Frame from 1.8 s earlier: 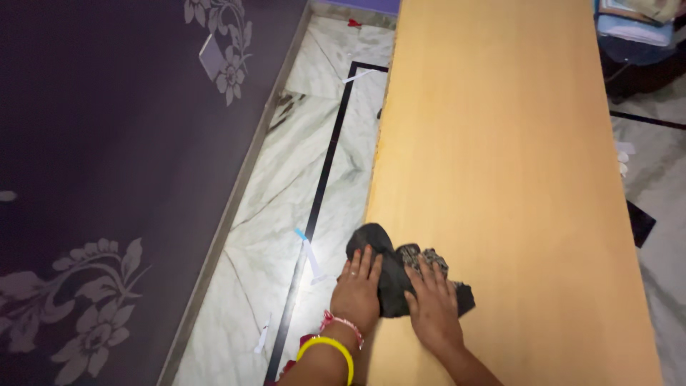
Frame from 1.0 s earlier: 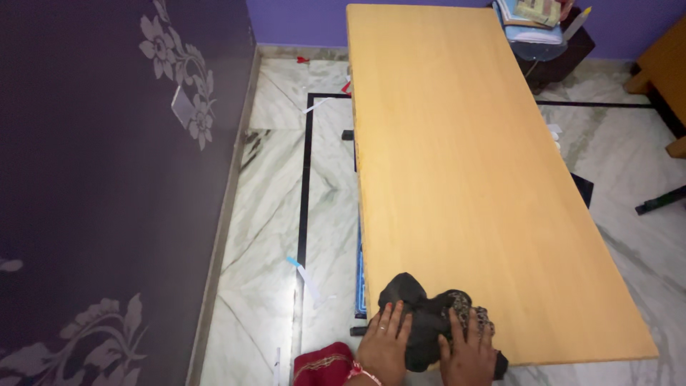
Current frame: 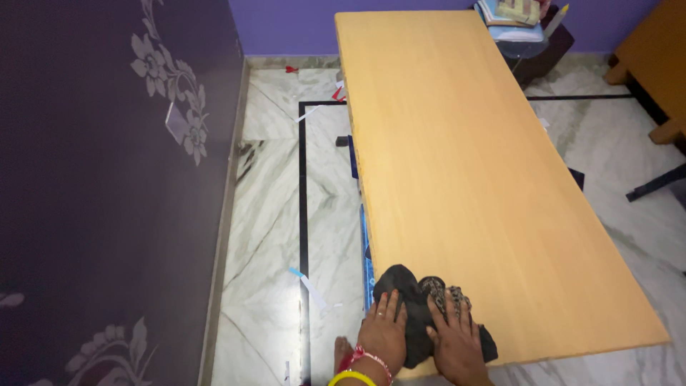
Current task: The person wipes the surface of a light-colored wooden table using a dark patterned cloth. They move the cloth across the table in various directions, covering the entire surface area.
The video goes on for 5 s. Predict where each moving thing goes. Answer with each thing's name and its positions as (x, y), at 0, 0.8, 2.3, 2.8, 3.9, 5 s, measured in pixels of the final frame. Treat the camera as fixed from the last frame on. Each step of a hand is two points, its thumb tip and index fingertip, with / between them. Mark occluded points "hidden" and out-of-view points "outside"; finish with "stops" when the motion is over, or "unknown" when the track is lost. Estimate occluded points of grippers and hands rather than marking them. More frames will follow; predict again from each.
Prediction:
dark patterned cloth: (419, 311) (393, 222) (479, 287) (590, 324) (472, 263) (504, 257)
left hand: (400, 331)/(401, 305) (376, 236)/(380, 218) (452, 280)/(475, 256) (548, 313)/(565, 302) (455, 259)/(446, 228) (481, 249)/(487, 228)
right hand: (429, 329)/(431, 299) (398, 234)/(404, 212) (484, 322)/(504, 304) (602, 347)/(650, 349) (484, 293)/(516, 271) (522, 282)/(556, 273)

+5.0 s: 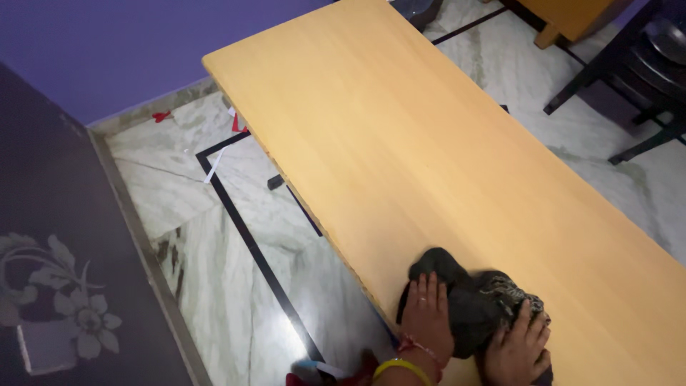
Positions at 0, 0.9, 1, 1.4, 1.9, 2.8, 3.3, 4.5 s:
dark patterned cloth: (472, 307) (383, 302) (411, 299) (384, 238) (348, 285) (323, 205) (409, 278) (295, 198)
left hand: (447, 314)/(440, 278) (368, 325)/(356, 287) (392, 324)/(383, 285) (358, 263)/(347, 227) (327, 307)/(315, 266) (303, 219)/(290, 187) (387, 300)/(379, 263) (273, 212)/(245, 196)
right hand: (498, 324)/(528, 301) (403, 319)/(402, 280) (433, 310)/(439, 274) (410, 236)/(421, 207) (369, 308)/(372, 270) (342, 223)/(348, 193) (433, 290)/(440, 256) (311, 206)/(310, 173)

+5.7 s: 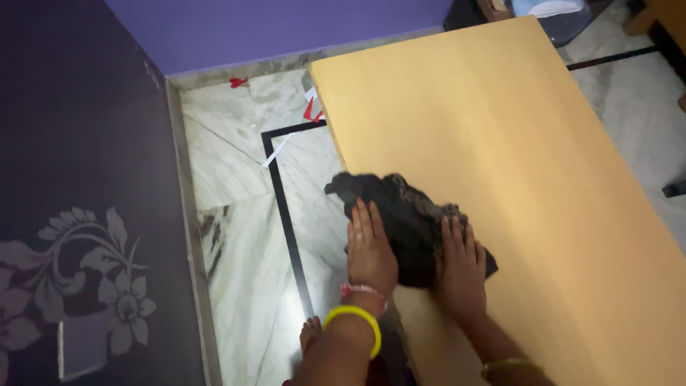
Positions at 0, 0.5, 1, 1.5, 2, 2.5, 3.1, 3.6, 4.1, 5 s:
dark patterned cloth: (409, 227) (452, 232) (436, 194) (398, 216) (480, 212) (404, 171) (391, 148) (392, 140) (388, 163) (432, 156)
left hand: (380, 245)/(367, 204) (423, 232)/(423, 221) (400, 207)/(403, 174) (381, 236)/(375, 194) (451, 220)/(449, 196) (384, 186)/(382, 151) (372, 168)/(367, 134) (375, 159)/(362, 135) (380, 186)/(368, 161) (397, 168)/(406, 138)
right hand: (438, 252)/(447, 219) (482, 259)/(498, 230) (461, 209)/(478, 182) (412, 249)/(421, 217) (501, 232)/(523, 202) (406, 196)/(423, 167) (395, 171)/(403, 141) (394, 158)/(399, 129) (405, 190)/(406, 159) (426, 187)/(455, 164)

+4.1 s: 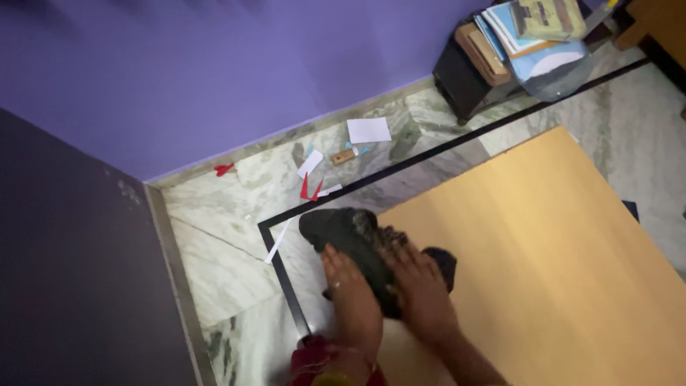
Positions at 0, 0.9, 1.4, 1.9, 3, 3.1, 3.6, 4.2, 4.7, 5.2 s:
dark patterned cloth: (368, 255) (417, 241) (399, 222) (376, 229) (369, 224) (361, 221) (398, 231) (420, 217) (417, 227) (440, 315)
left hand: (362, 286)/(343, 254) (379, 262)/(385, 225) (373, 229)/(366, 222) (350, 246)/(344, 243) (363, 240)/(357, 231) (388, 246)/(380, 237) (375, 243)/(359, 214) (350, 248)/(344, 222) (374, 241)/(366, 218) (391, 245)/(381, 228)
right hand: (393, 289)/(388, 251) (416, 277)/(445, 246) (411, 242)/(411, 206) (391, 247)/(387, 212) (393, 256)/(390, 235) (392, 254)/(396, 234) (388, 239)/(403, 208) (404, 229)/(416, 198) (407, 247)/(413, 213) (436, 348)/(431, 307)

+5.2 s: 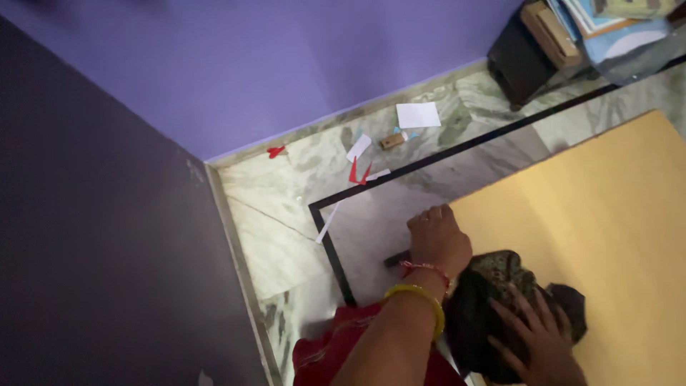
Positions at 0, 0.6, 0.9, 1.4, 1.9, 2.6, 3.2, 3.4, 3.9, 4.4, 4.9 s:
dark patterned cloth: (502, 309) (512, 236) (497, 283) (440, 289) (506, 307) outside outside outside outside outside outside
left hand: (458, 234)/(448, 216) (440, 262)/(413, 224) (470, 271)/(449, 230) (421, 292)/(426, 256) (478, 291)/(496, 261) outside outside outside outside outside outside
right hand: (493, 340)/(494, 299) (499, 248)/(516, 217) (468, 301)/(492, 268) (453, 314)/(453, 277) (516, 321)/(527, 286) outside outside outside outside outside outside

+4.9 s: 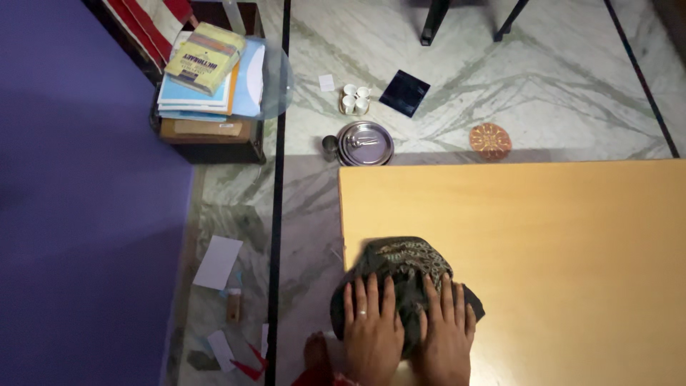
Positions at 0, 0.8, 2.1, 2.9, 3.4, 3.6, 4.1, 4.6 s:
dark patterned cloth: (407, 292) (380, 216) (406, 243) (513, 310) (549, 328) (575, 328) (622, 332) outside
left hand: (399, 312)/(385, 275) (369, 219)/(360, 191) (393, 252)/(386, 218) (501, 338)/(502, 295) (537, 361)/(537, 313) (564, 361)/(565, 314) (618, 352)/(621, 304) outside
right hand: (421, 309)/(429, 275) (390, 229)/(394, 202) (419, 270)/(430, 237) (529, 332)/(545, 301) (562, 345)/(575, 312) (587, 348)/(603, 318) (635, 353)/(654, 322) outside

